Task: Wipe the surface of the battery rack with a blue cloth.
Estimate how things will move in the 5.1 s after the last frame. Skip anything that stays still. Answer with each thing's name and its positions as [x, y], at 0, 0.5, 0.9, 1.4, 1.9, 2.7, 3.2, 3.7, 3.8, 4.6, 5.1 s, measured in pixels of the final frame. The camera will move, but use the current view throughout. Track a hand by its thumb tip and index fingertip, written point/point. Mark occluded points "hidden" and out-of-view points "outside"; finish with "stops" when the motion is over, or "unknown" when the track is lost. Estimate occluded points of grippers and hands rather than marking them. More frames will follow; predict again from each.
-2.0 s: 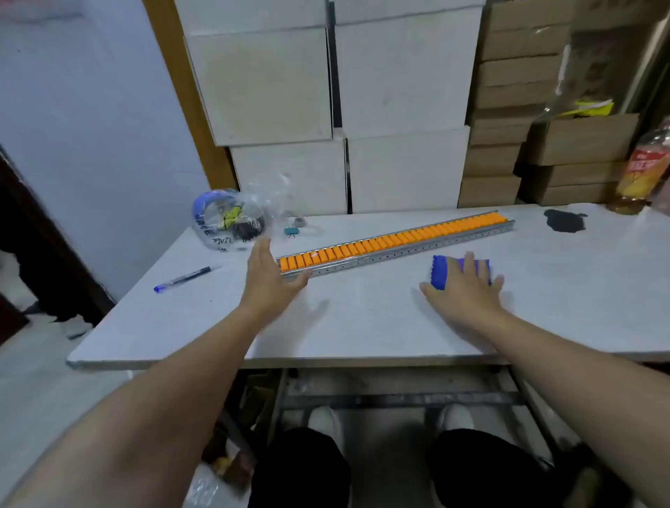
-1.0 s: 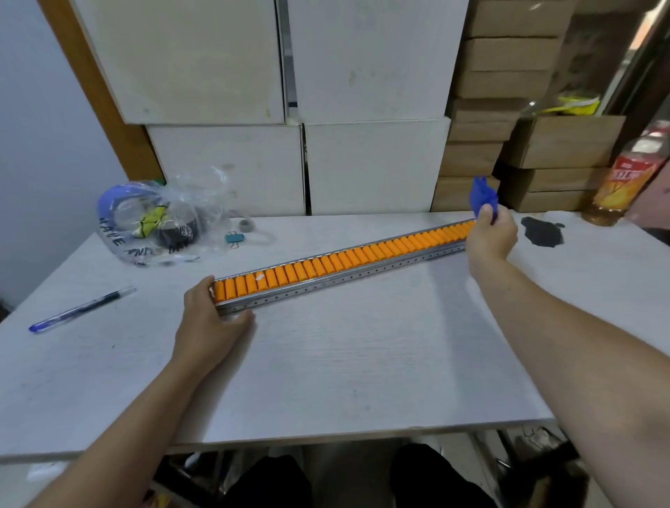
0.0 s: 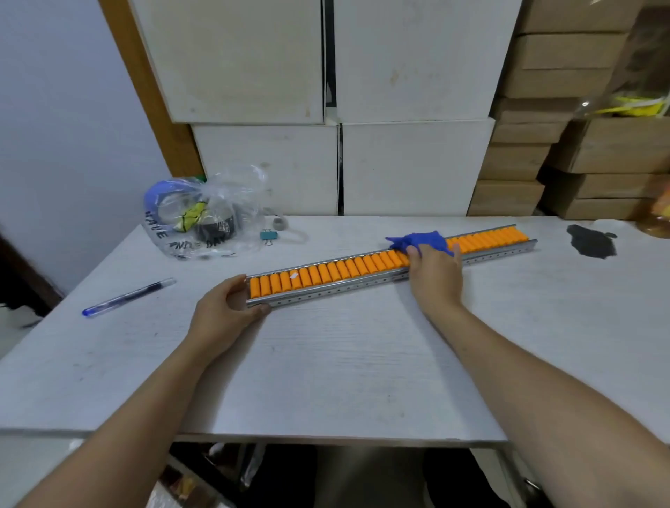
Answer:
blue cloth: [421, 244] [259, 272] [242, 271] [318, 277] [424, 240] [517, 227] [404, 244] [252, 278] [242, 281] [292, 360] [292, 360]
left hand: [269, 309]/[250, 277] [259, 309]/[223, 272] [235, 319]/[186, 279] [166, 320]/[162, 294] [213, 282]/[217, 269] [273, 306]/[245, 269] [272, 304]/[238, 267] [249, 306]/[228, 269] [237, 304]/[219, 269] [275, 310]/[235, 255] [267, 303]/[237, 260]
right hand: [416, 245]/[419, 262] [245, 275]/[259, 285] [261, 255]/[250, 279] [349, 252]/[328, 263] [446, 227]/[439, 227] [505, 233]/[508, 246] [397, 256]/[402, 270] [250, 293]/[261, 302] [249, 287]/[260, 305] [246, 297]/[249, 281] [299, 288]/[300, 265]

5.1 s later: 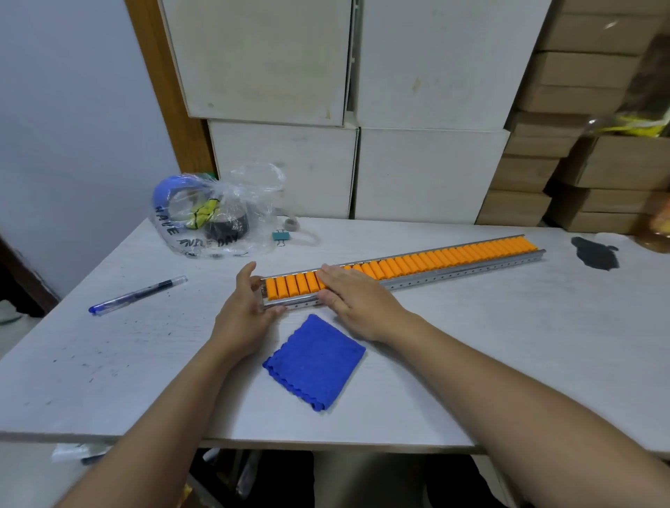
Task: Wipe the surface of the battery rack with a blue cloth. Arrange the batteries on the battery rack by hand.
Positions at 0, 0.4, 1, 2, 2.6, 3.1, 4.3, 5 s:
blue cloth: [315, 361] [315, 361] [315, 361] [300, 240] [345, 265] [511, 239] [393, 374] [393, 374]
left hand: [284, 305]/[254, 260] [284, 305]/[256, 262] [280, 309]/[257, 265] [286, 307]/[250, 264] [282, 307]/[253, 271] [282, 307]/[252, 268] [282, 307]/[237, 259] [280, 307]/[239, 260]
right hand: [319, 291]/[318, 267] [427, 271]/[425, 253] [518, 236]/[530, 242] [294, 255]/[288, 231] [350, 281]/[346, 262] [509, 244]/[511, 255] [314, 314]/[300, 302] [364, 290]/[358, 273]

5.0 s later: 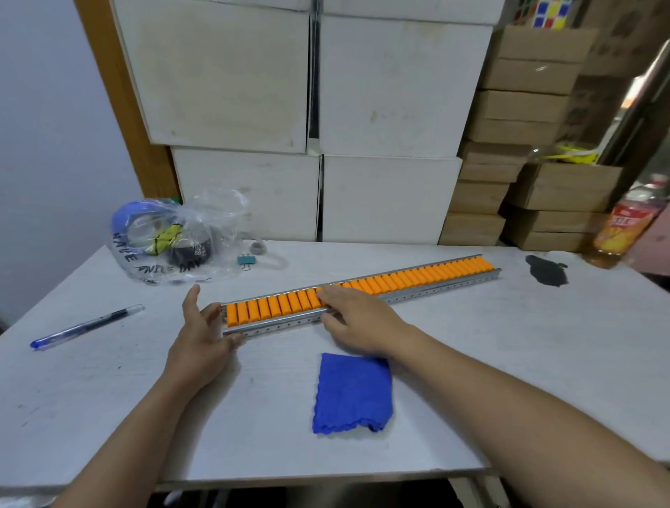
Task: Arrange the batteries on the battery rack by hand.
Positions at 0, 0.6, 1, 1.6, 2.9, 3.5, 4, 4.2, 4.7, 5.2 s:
left hand: [242, 334]/[198, 286] [241, 334]/[207, 290] [239, 336]/[211, 290] [253, 351]/[226, 293] [244, 356]/[229, 293] [248, 352]/[242, 308] [254, 353]/[243, 311] [246, 360]/[238, 315] [315, 341]/[293, 288] [323, 337]/[304, 275]
right hand: [325, 314]/[321, 296] [443, 276]/[444, 266] [462, 266]/[472, 263] [257, 345]/[262, 297] [197, 373]/[210, 331] [275, 335]/[277, 303] [305, 321]/[311, 286] [323, 317]/[327, 280] [305, 323]/[299, 288] [323, 328]/[320, 294]

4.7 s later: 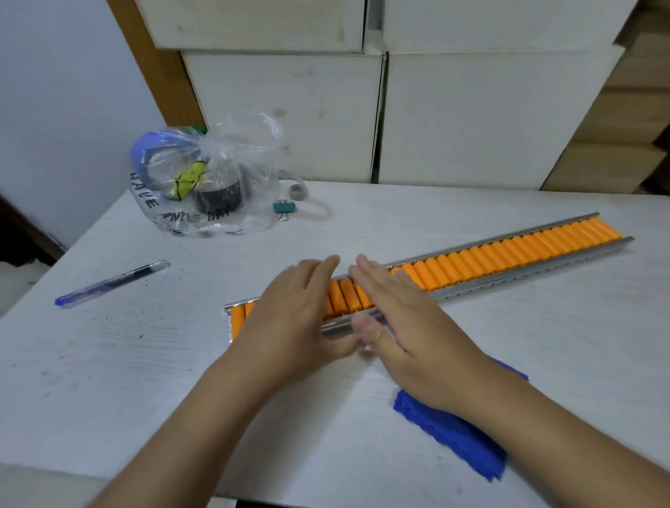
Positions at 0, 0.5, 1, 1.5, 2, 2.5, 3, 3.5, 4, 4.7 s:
metal rack with orange cylinders: [434, 278] [434, 278] [434, 278] [434, 278] [429, 279] [421, 286] [400, 299] [387, 302] stops
left hand: [365, 334]/[337, 255] [375, 321]/[353, 237] [375, 319]/[357, 244] [371, 319]/[353, 242] [375, 313]/[359, 249] [353, 322]/[348, 269] [381, 330]/[369, 259] [466, 296]/[461, 223] [473, 301]/[464, 229] [460, 300]/[443, 229]
right hand: [352, 318]/[345, 260] [376, 316]/[375, 263] [473, 272]/[480, 235] [353, 324]/[350, 275] [438, 296]/[439, 248] [460, 299]/[464, 248] [441, 328]/[437, 268] [449, 314]/[441, 265] [563, 270]/[562, 241] [456, 306]/[444, 262]

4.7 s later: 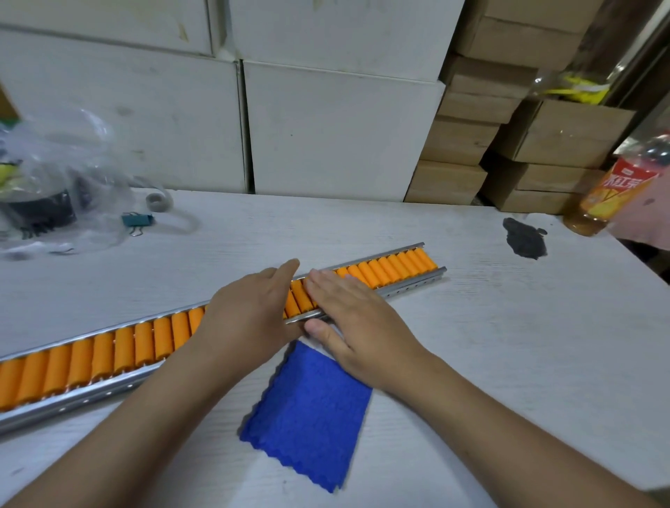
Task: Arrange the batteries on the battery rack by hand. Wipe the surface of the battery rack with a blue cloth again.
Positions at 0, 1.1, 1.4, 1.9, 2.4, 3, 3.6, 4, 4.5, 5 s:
blue cloth: [308, 414] [305, 413] [313, 418] [308, 379] [105, 302] [241, 290] [451, 228] [471, 201] [150, 295] [120, 328]
metal rack with orange cylinders: [236, 324] [273, 311] [318, 292] stops
left hand: [317, 311]/[301, 242] [344, 305]/[330, 237] [379, 292]/[364, 239] [291, 323]/[259, 230] [130, 378]/[91, 312] [140, 380]/[105, 314] [146, 389]/[113, 320] [143, 393]/[111, 325] [133, 387]/[111, 329] [120, 389]/[111, 344]
right hand: [306, 320]/[304, 274] [289, 471]/[282, 417] [272, 505]/[275, 427] [307, 391]/[289, 382] [80, 345]/[75, 310] [232, 316]/[231, 282] [455, 234]/[461, 234] [491, 207]/[479, 229] [125, 338]/[110, 299] [105, 376]/[109, 360]

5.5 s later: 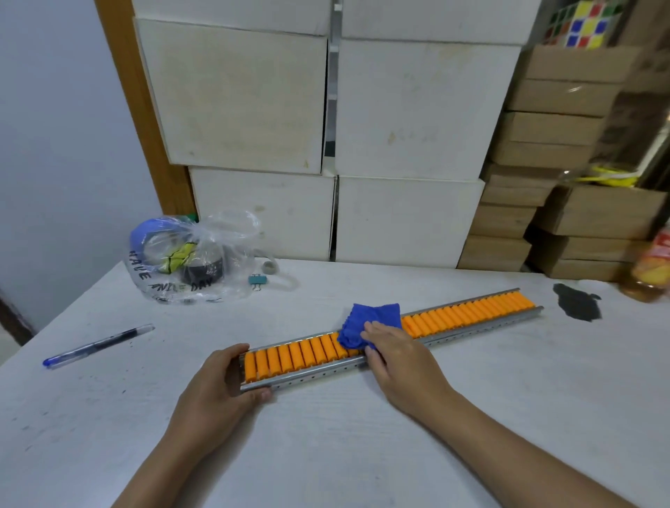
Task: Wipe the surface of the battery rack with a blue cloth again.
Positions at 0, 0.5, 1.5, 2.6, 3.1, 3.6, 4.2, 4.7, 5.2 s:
blue cloth: [370, 325] [500, 294] [373, 438] [376, 432] stops
left hand: [271, 395]/[251, 343] [272, 394]/[251, 344] [272, 395]/[245, 338] [269, 395]/[250, 345] [268, 394]/[249, 344] [265, 391]/[220, 324] [276, 401]/[256, 348] [277, 410]/[262, 349] [272, 399]/[248, 343]
right hand: [369, 349]/[364, 332] [492, 304]/[496, 294] [373, 468]/[359, 447] [454, 316]/[458, 299] [447, 292]/[459, 287] [232, 405]/[232, 364] [463, 322]/[459, 318] [514, 279]/[521, 292] [470, 322]/[472, 308]

